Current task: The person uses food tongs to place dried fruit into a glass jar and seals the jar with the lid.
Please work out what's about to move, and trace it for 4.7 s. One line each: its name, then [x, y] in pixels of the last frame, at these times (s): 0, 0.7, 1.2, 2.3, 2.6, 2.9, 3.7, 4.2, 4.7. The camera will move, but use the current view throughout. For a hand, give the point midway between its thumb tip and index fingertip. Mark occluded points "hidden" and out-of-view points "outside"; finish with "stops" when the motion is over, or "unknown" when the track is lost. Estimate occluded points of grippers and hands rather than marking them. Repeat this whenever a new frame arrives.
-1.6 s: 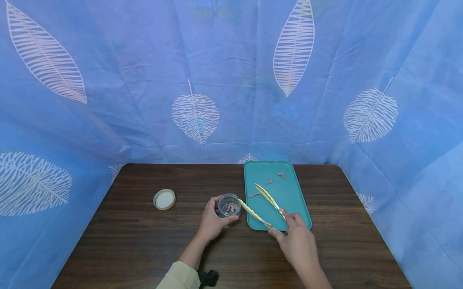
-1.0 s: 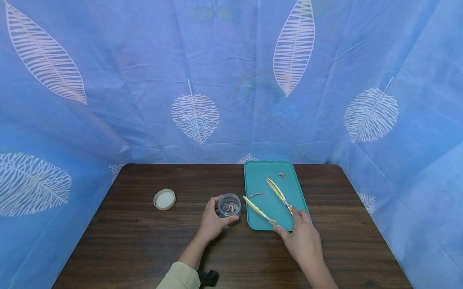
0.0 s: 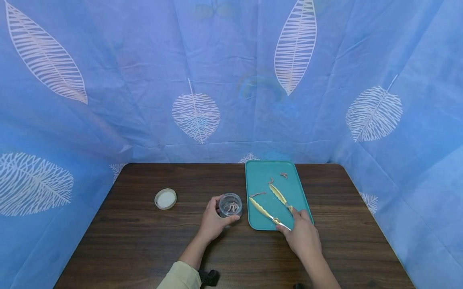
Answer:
yellow-tipped metal tongs: [285, 217] [284, 216] [284, 216] [286, 215] [285, 214] [283, 213] [268, 221] stops
long thin dried fruit strip: [258, 194] [258, 194] [256, 195] [256, 190] [254, 187] [248, 185] [232, 196] [231, 197] hidden
right hand: [291, 218] [289, 218] [290, 218] [291, 217] [290, 215] [287, 214] [273, 222] stops

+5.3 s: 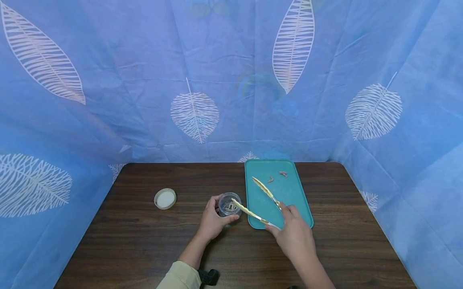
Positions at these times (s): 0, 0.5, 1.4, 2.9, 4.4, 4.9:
yellow-tipped metal tongs: [274, 216] [280, 212] [288, 205] [290, 199] [284, 210] [276, 215]
small dried fruit piece: [271, 180] [271, 180] [271, 180] [271, 180] [260, 187] [248, 190]
right hand: [278, 215] [286, 211] [294, 206] [296, 200] [288, 212] [280, 216]

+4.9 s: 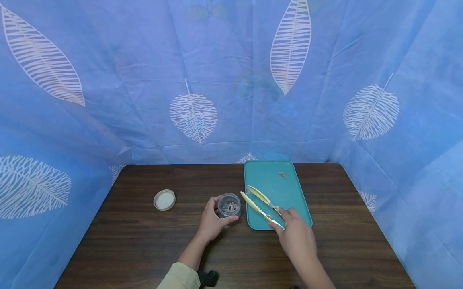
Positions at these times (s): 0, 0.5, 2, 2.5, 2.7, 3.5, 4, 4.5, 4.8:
yellow-tipped metal tongs: [275, 215] [266, 222] [270, 219] [281, 211] [286, 208] [297, 198] [301, 196] [302, 195] [304, 193]
small dried fruit piece: [247, 190] [237, 198] hidden hidden hidden hidden hidden hidden hidden
right hand: [279, 217] [270, 224] [273, 220] [287, 212] [292, 209] [303, 198] [308, 197] stops

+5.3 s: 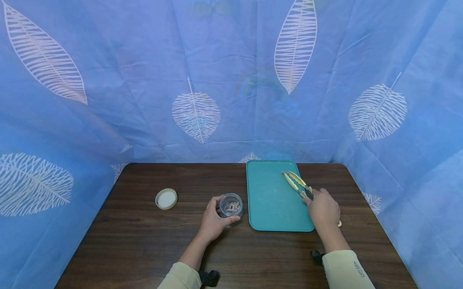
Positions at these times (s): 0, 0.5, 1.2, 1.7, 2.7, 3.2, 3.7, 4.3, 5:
yellow-tipped metal tongs: [308, 193] [310, 194] [308, 201] [303, 205] [282, 219] [271, 224] [271, 225] [285, 226] [326, 234]
curled dried fruit piece: [284, 173] [286, 172] [281, 174] [275, 176] [247, 190] [234, 198] hidden hidden hidden
right hand: [313, 196] [315, 197] [313, 203] [308, 206] [287, 220] [275, 227] [276, 227] [290, 227] [333, 238]

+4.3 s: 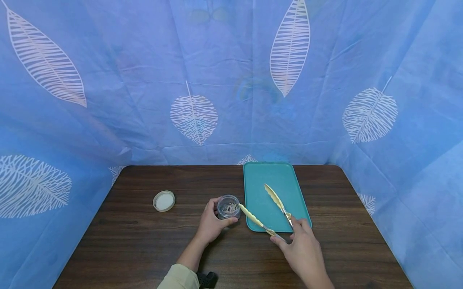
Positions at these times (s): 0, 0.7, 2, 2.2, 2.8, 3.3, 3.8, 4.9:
yellow-tipped metal tongs: [281, 226] [321, 234] [353, 250] stops
right hand: [287, 228] [329, 238] [359, 262] [359, 261] [337, 229] [287, 213] [253, 211] [237, 206]

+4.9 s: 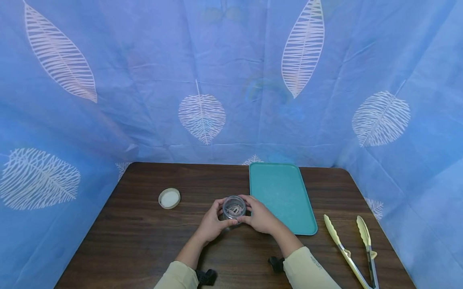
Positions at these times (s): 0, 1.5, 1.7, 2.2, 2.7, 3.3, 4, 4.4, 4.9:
cream round jar lid: [169, 198] [169, 198] [169, 198] [169, 198] [169, 198] [165, 198] [173, 202] [188, 204] [201, 211]
left hand: [238, 209] [180, 199] [171, 198] [170, 197] [174, 198] [170, 198] [178, 201] [193, 203] [206, 212]

